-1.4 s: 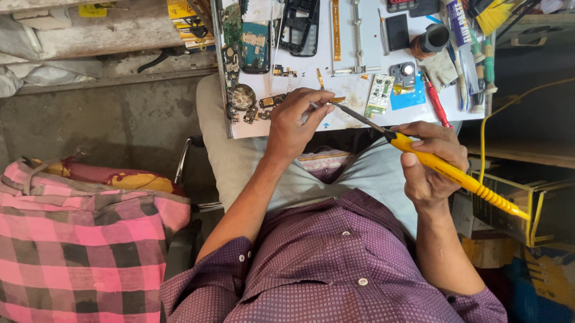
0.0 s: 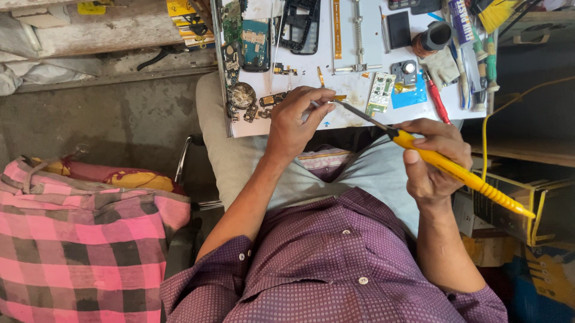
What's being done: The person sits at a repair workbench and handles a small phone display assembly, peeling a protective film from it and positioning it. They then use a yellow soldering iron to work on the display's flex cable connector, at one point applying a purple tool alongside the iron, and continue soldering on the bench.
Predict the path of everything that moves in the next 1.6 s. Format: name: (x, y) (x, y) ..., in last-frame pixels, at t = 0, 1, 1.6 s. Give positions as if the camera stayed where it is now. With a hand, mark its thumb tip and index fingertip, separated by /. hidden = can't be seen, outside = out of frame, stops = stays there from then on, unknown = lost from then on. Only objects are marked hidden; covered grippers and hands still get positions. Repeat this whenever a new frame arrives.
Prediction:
yellow soldering iron: (437, 160) (462, 156) (487, 158)
left hand: (331, 107)/(330, 92) (332, 102)/(329, 82) (337, 101)/(335, 78)
right hand: (407, 148)/(424, 141) (437, 145)/(456, 139) (466, 146)/(480, 142)

